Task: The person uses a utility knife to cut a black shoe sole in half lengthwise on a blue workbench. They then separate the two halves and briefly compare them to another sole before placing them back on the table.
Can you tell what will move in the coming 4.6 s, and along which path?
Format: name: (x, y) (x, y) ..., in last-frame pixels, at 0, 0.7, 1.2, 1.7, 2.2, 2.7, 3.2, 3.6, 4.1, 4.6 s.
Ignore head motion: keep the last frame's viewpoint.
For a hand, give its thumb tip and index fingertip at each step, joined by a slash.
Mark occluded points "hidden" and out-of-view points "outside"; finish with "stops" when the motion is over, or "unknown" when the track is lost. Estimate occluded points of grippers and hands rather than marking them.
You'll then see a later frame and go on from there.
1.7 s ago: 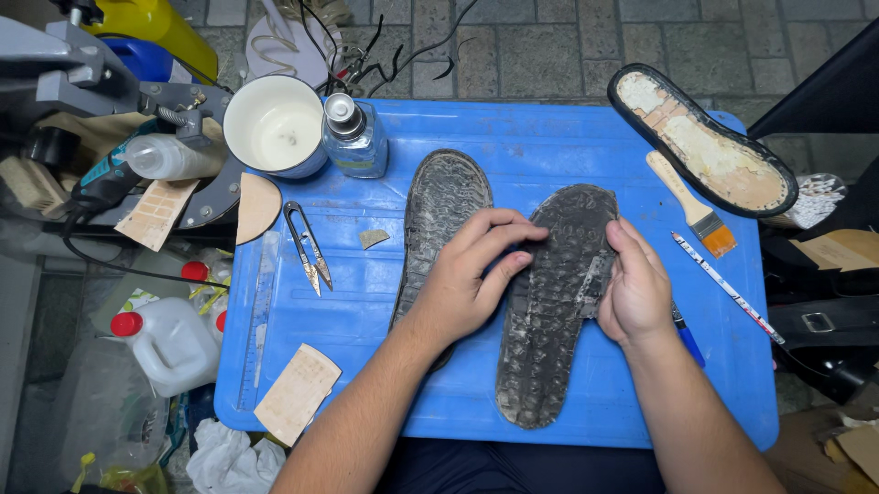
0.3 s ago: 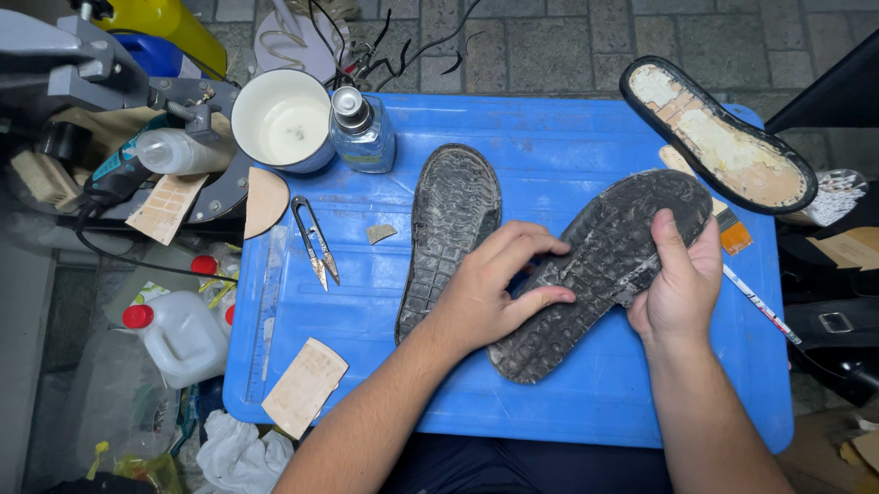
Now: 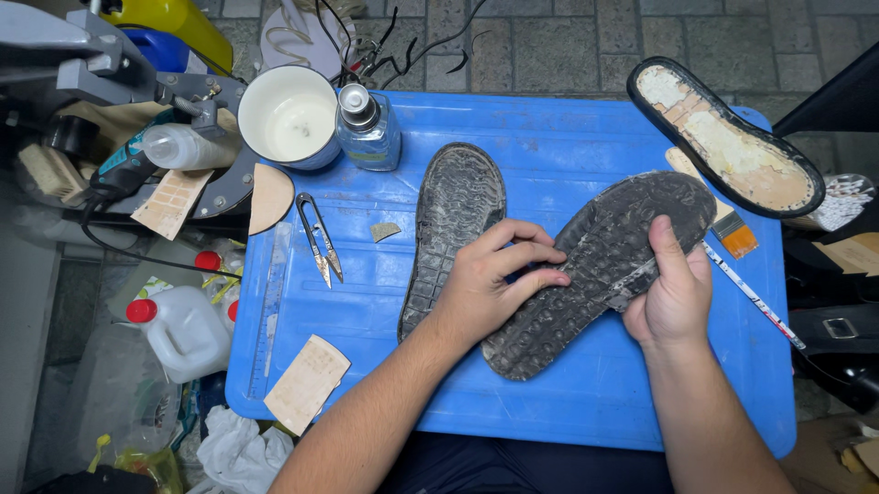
black insole with smooth top and dimpled underside: (599, 272) (591, 272) (594, 272) (583, 283) (578, 285) (561, 291) (564, 292) (558, 302) (559, 296) (553, 329)
ragged black strap scrap: hidden hidden hidden hidden hidden (515, 243) (538, 237) (523, 236) (521, 237) hidden
left hand: (563, 282)/(559, 258) (556, 277)/(548, 254) (546, 271)/(552, 239) (557, 269)/(542, 253) (559, 275)/(535, 261) (497, 216)/(490, 212) (530, 242)/(529, 238) (509, 222)/(522, 232) (546, 250)/(535, 220) (491, 208)/(506, 217)
right hand: (658, 222)/(655, 200) (601, 261)/(604, 225) (596, 262)/(606, 227) (596, 255)/(592, 227) (588, 266)/(590, 229) (567, 278)/(561, 243) (584, 268)/(573, 239) (580, 262)/(564, 235) (576, 267)/(572, 231) (564, 301)/(547, 270)

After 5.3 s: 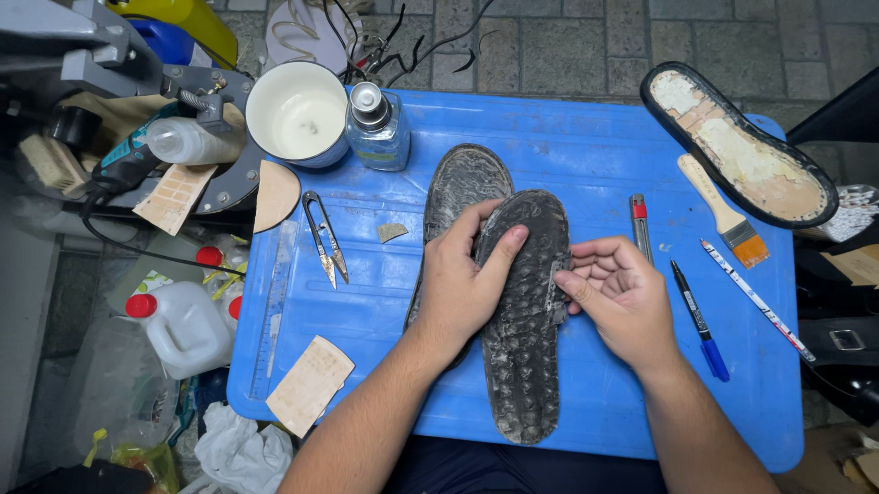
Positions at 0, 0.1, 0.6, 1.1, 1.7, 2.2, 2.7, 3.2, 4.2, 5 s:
black insole with smooth top and dimpled underside: (523, 316) (523, 314) (526, 316) (528, 318) (526, 322) (524, 330) (528, 321) (527, 303) (522, 295) (495, 308)
short black strap scrap: (560, 291) (560, 291) (563, 292) (567, 295) (575, 295) (560, 314) (570, 302) (571, 309) hidden (584, 288)
left hand: (521, 228)/(505, 203) (523, 229)/(507, 201) (524, 229)/(508, 206) (527, 231)/(512, 206) (504, 213)/(508, 209) (520, 226)/(513, 224) (489, 209)/(498, 212) (478, 189)/(483, 195) (489, 203)/(491, 183) (451, 201)/(497, 207)
right hand: (564, 275)/(573, 249) (565, 276)/(573, 250) (566, 271)/(573, 266) (553, 274)/(564, 291) (573, 270)/(552, 282) (553, 265)/(577, 298) (585, 267)/(584, 294) (585, 312)/(599, 323) (548, 297)/(570, 308) (518, 333)/(503, 302)

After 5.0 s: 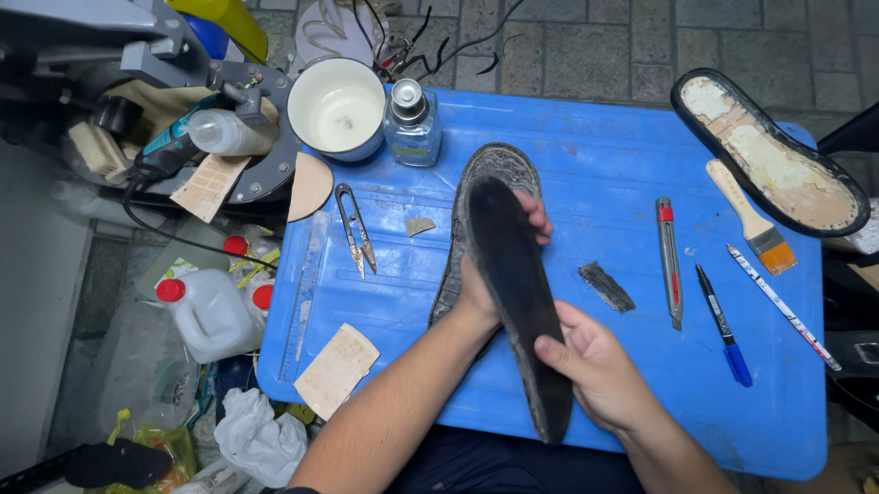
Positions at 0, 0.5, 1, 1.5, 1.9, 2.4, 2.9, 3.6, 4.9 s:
black insole with smooth top and dimpled underside: (519, 305) (591, 243) (581, 254) (638, 226) (629, 226) (655, 205) (706, 181) (736, 236) (647, 224)
left hand: (481, 197)/(526, 204) (578, 256)/(570, 202) (555, 230)/(550, 193) (632, 341)/(629, 223) (610, 282)/(616, 241) (602, 272)/(618, 244) (596, 287)/(596, 233) (552, 232)/(551, 220) (593, 281)/(620, 251)
right hand: (541, 331)/(526, 300) (597, 283)/(590, 244) (609, 294)/(593, 242) (645, 274)/(645, 206) (633, 275)/(642, 208) (636, 274)/(663, 195) (661, 256)/(768, 200) (627, 266)/(645, 232) (658, 296)/(613, 245)

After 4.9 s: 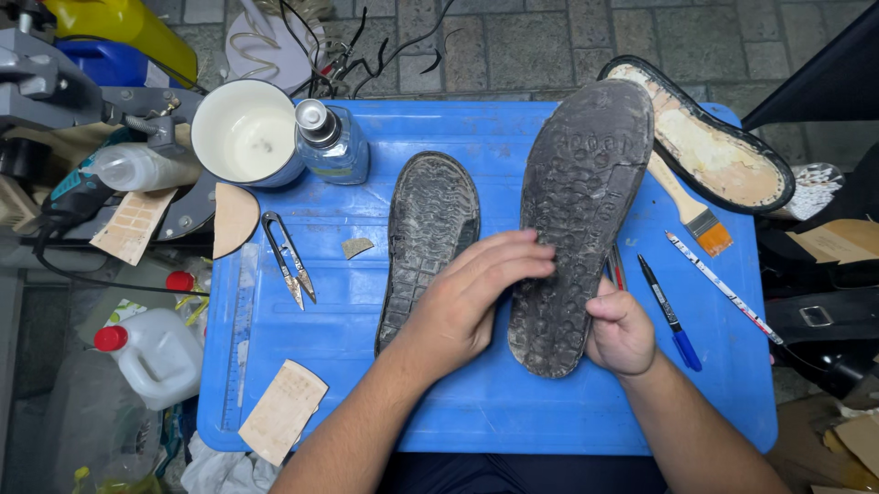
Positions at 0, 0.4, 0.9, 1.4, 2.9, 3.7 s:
black insole with smooth top and dimpled underside: (577, 226) (555, 210) (567, 185) (547, 173) (539, 174) (539, 174)
worn black insole with grid pattern: (426, 258) (426, 258) (426, 258) (423, 269) (487, 339) (474, 324)
ragged black strap scrap: hidden hidden (454, 339) (282, 309) stops
left hand: (519, 295)/(538, 265) (521, 281)/(521, 236) (446, 358)/(446, 331) (422, 307)/(421, 275) (467, 248)/(474, 257) (491, 264)/(485, 255)
right hand: (595, 297)/(551, 248) (550, 280)/(608, 194) (577, 261)/(611, 188) (571, 253)/(582, 218) (494, 327)/(481, 254) (498, 319)/(498, 244)

